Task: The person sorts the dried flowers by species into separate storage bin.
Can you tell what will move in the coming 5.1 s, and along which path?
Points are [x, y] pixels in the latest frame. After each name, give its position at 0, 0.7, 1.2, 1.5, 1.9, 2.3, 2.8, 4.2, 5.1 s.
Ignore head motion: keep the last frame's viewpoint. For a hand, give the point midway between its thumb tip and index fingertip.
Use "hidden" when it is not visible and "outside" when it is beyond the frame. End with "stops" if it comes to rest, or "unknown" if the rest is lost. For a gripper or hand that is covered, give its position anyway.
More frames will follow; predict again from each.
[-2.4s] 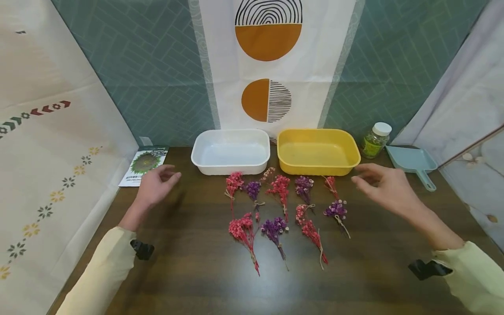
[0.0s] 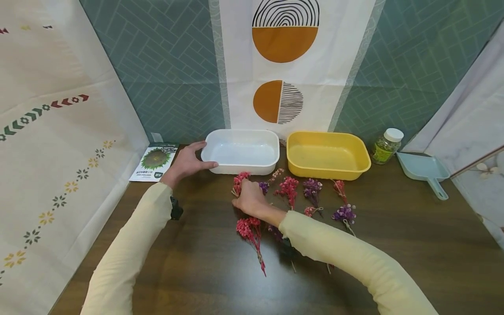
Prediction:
red dried flower sprig: [239, 183] [237, 183] [231, 182] [231, 180] [238, 166] [244, 148] [241, 143] [231, 147] [227, 157]
right hand: [234, 198] [234, 196] [231, 192] [231, 191] [239, 176] [247, 158] [245, 151] [237, 154] [238, 155]

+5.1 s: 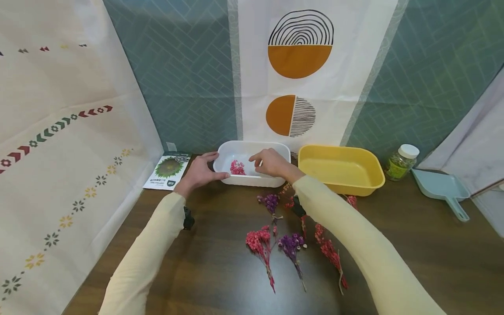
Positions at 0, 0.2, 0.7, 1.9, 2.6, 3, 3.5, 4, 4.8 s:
red dried flower sprig with a pale offshoot: [289, 202] [289, 202] [289, 202] [301, 202] [300, 202] [299, 200] [299, 198] [293, 184] [276, 155]
right hand: [250, 165] [258, 162] [300, 189] [301, 202] [299, 203] [298, 200] [297, 197] [291, 183] [275, 155]

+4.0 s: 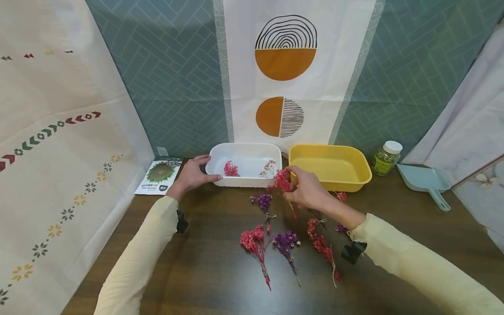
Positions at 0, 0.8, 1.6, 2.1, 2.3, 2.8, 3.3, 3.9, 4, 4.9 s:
red dried flower sprig with a pale offshoot: [283, 181] [266, 154] [249, 150] [247, 155] [247, 157] [246, 164] stops
right hand: [282, 182] [266, 156] [249, 151] [247, 156] [247, 157] [245, 160] [254, 151] [304, 153] [311, 157] [349, 201]

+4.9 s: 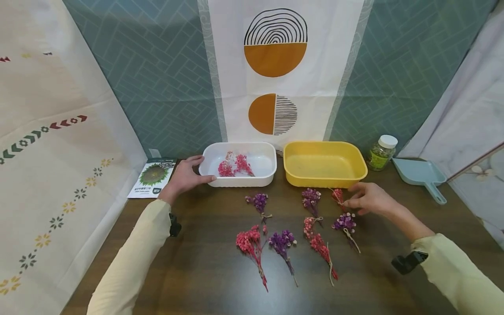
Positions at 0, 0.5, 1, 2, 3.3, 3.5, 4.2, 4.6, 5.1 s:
small red dried flower sprig: [339, 195] [337, 195] [339, 194] [344, 193] [287, 163] [277, 160] [263, 151] [257, 150] [258, 168]
right hand: [344, 198] [340, 201] [339, 203] [345, 200] [288, 169] [280, 166] [264, 158] [258, 156] [256, 153]

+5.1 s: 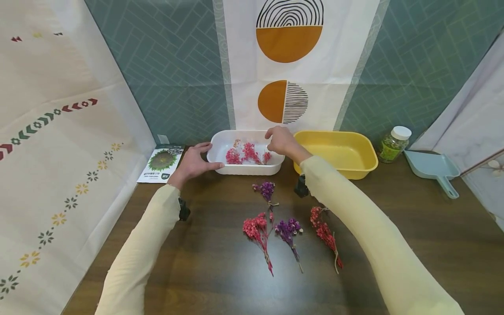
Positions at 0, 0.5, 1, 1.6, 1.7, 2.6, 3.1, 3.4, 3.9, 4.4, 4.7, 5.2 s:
large red dried flower sprig: [256, 228] [256, 228] [256, 228] [256, 228] [256, 228] [254, 231] [254, 231] [253, 231] [250, 225] [252, 207] [254, 199] [256, 173]
right hand: [265, 143] [269, 154] [268, 217] [259, 235] [259, 236] [258, 240] [260, 241] [260, 240] [258, 234] [260, 216] [261, 208] [262, 179]

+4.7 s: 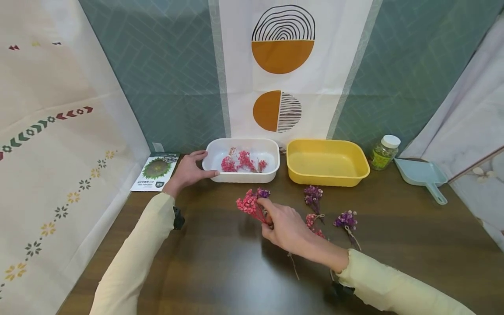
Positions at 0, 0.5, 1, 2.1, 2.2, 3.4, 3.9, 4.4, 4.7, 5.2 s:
large red dried flower sprig: [250, 206] [252, 180] [246, 160] [237, 159] stops
right hand: [257, 215] [257, 185] [253, 161] [240, 156] [239, 157] [280, 160] [320, 215] [330, 241] [327, 243] [321, 243]

